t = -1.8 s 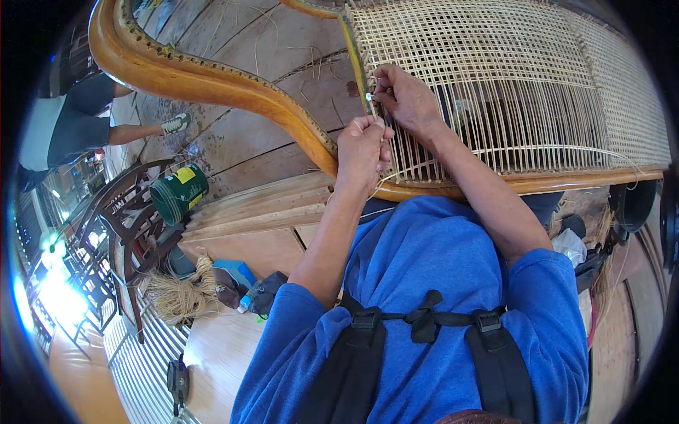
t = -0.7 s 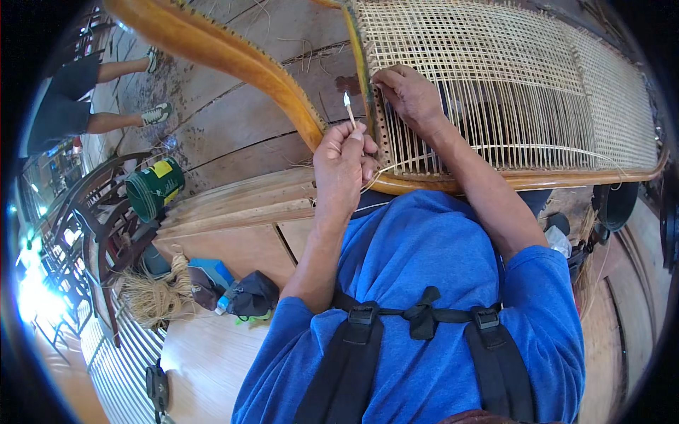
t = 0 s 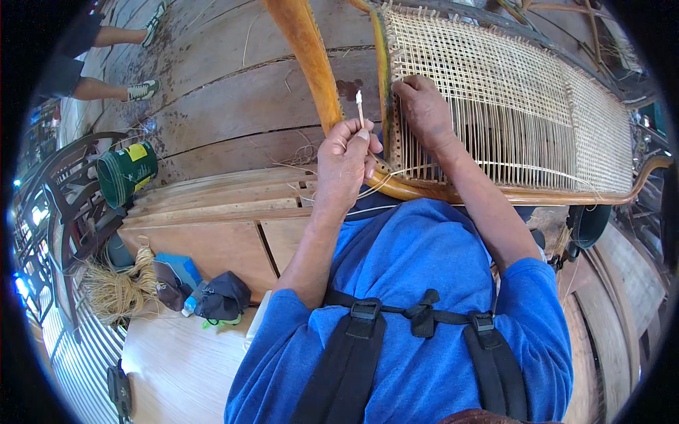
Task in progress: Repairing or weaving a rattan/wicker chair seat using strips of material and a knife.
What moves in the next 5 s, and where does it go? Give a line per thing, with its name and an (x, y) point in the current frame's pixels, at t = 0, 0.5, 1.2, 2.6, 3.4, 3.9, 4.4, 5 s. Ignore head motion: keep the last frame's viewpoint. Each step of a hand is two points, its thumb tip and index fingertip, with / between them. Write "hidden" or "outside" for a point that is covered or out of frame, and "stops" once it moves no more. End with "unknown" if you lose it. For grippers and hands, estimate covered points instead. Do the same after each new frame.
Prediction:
left hand: (364, 130)/(371, 128) (364, 132)/(371, 128) (365, 130)/(372, 126) (360, 81)/(355, 77) (316, 77)/(314, 84) (309, 77)/(311, 84) (290, 85)/(291, 86) (317, 87)/(305, 81)
right hand: (405, 95)/(395, 86) (403, 92)/(399, 84) (404, 90)/(401, 85) (548, 210)/(550, 210) (511, 258)/(504, 258) (513, 241)/(511, 239) (518, 217)/(517, 211) (538, 240)/(538, 233)

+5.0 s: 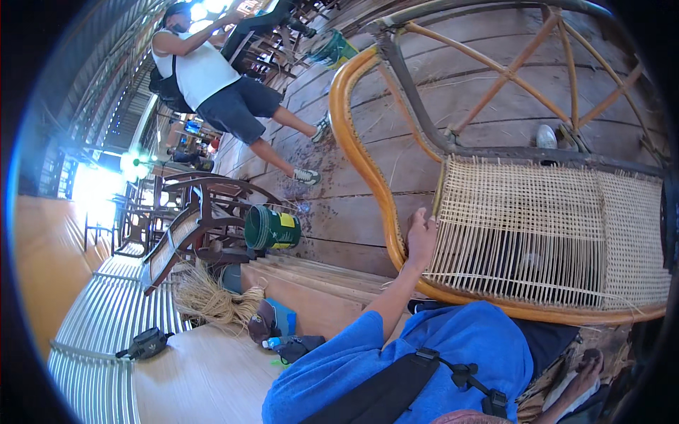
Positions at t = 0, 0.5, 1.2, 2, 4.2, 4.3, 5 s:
left hand: (430, 216)/(424, 211) (477, 254)/(480, 266) (433, 224)/(433, 217) (432, 224)/(436, 221) (431, 228)/(431, 233) stops
right hand: (594, 359)/(597, 354) (484, 255)/(481, 251) (460, 214)/(464, 217) (448, 221)/(452, 222) (502, 167)/(500, 165) (501, 165)/(499, 162) (490, 168)/(487, 165)

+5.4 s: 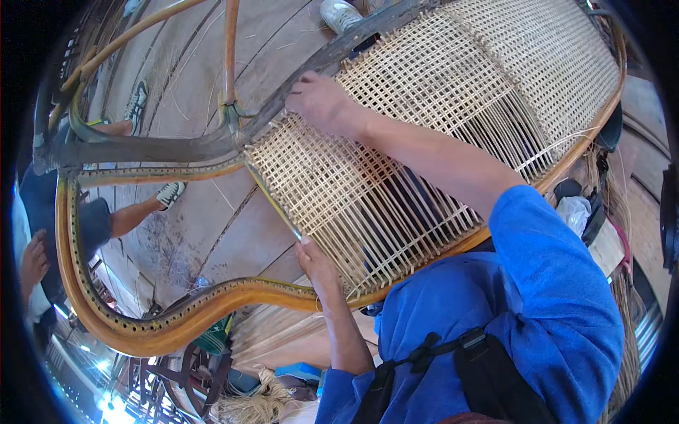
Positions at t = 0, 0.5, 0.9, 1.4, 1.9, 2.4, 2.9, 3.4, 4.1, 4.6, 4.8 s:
black-handled metal snips: hidden (544, 270) (510, 262) (547, 277) (388, 156) (352, 133) (343, 145) (509, 216) (518, 243) (351, 225) (350, 227)
left hand: (303, 237)/(307, 232) (291, 236)/(300, 222) (291, 233)/(301, 219) (280, 208)/(281, 201) (295, 86)/(293, 87) (298, 96)/(295, 92) (271, 76)/(267, 77) (287, 232)/(285, 230) (297, 227)/(293, 222) (301, 220)/(296, 214) (302, 220)/(296, 212)
right hand: (304, 105)/(295, 103) (600, 200)/(592, 195) (503, 262)/(517, 253) (559, 249)/(561, 232) (345, 106)/(354, 138) (306, 102)/(317, 125) (294, 100)/(304, 121) (517, 175)/(485, 188) (538, 229)/(480, 224) (347, 246)/(361, 215) (346, 240)/(361, 212)

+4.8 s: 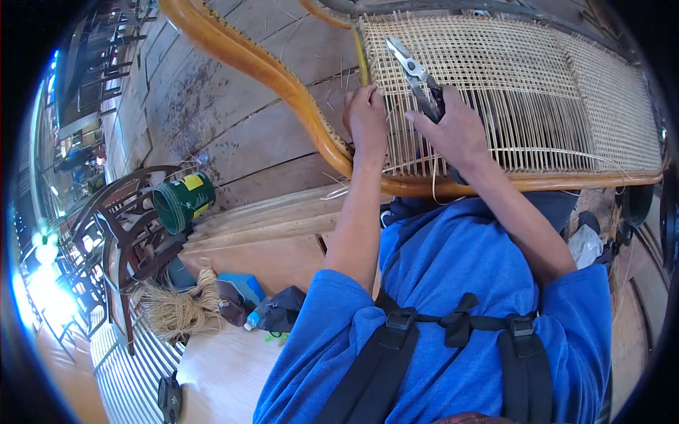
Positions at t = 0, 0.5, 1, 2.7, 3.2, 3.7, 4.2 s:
wooden bench with woven rattan back: (525, 69) (525, 69) (510, 56) (514, 76) stops
black-handled metal snips: (430, 103) (495, 103) hidden hidden hidden hidden hidden
long thin rattan strip: hidden hidden hidden (606, 54) (575, 149) (600, 129) (560, 120)
left hand: (378, 91)/(374, 86) (378, 98)/(372, 90) (330, 131)/(306, 130) unknown
right hand: (416, 116)/(439, 106) (473, 111)/(492, 103) (588, 232)/(583, 225) unknown

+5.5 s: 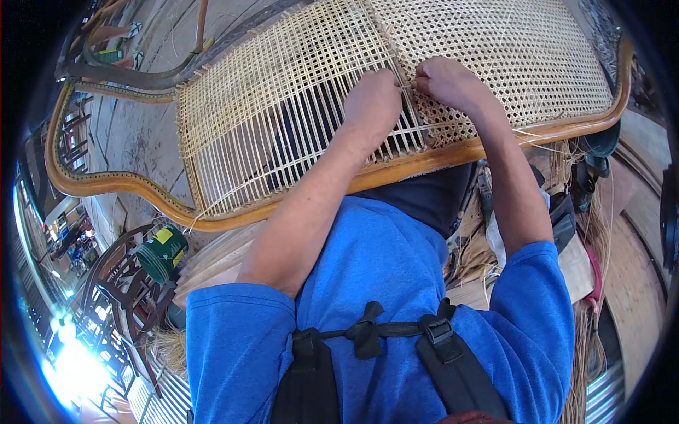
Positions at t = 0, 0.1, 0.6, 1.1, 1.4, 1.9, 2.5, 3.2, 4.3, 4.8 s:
long thin rattan strip: (408, 87) (408, 86) (425, 94) (430, 93) (426, 88) (419, 89) (418, 87) (412, 88) (404, 88) (400, 88)
left hand: (392, 87)/(390, 86) (392, 86)/(392, 86) (384, 101)/(380, 105) (398, 101)/(392, 107) (402, 107)/(391, 117) (396, 106)/(392, 113) (385, 104)/(384, 113) (377, 107)/(382, 117) (370, 106)/(370, 115) (368, 100)/(363, 100)
right hand: (417, 80)/(425, 81) (417, 81)/(424, 82) (454, 82)/(461, 87) (454, 92)/(459, 98) (452, 88)/(453, 90) (440, 84)/(449, 88) (441, 83)/(447, 87) (441, 83)/(440, 86) (431, 84)/(438, 86) (425, 79)/(434, 77)

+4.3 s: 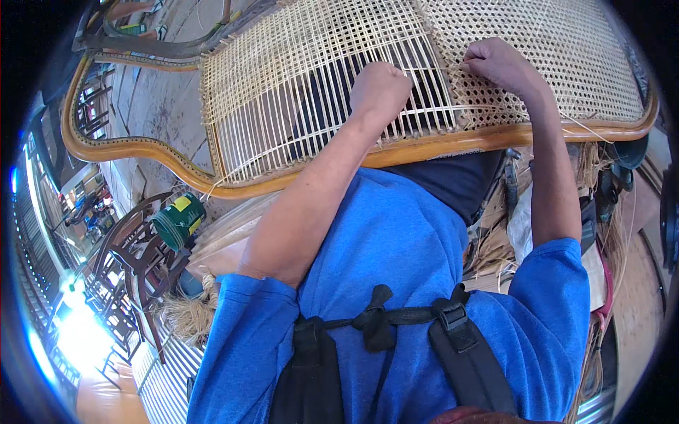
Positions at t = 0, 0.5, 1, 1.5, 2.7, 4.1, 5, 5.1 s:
long thin rattan strip: (438, 68) (435, 67) (430, 71) (433, 70) (427, 70) (347, 73) (404, 74) (404, 75)
left hand: (402, 83)/(402, 92) (401, 76)/(396, 76) (394, 84)/(390, 92) (397, 88)/(392, 94) (395, 88)/(387, 91) (263, 129)/(262, 125) (390, 97)/(383, 99) (392, 97)/(384, 100)
right hand: (467, 66)/(473, 70) (460, 61)/(469, 60) (454, 64)/(464, 67) (458, 64)/(467, 65) (456, 57)/(461, 57) (448, 51)/(452, 53) (417, 72)/(427, 75) (418, 71)/(429, 75)

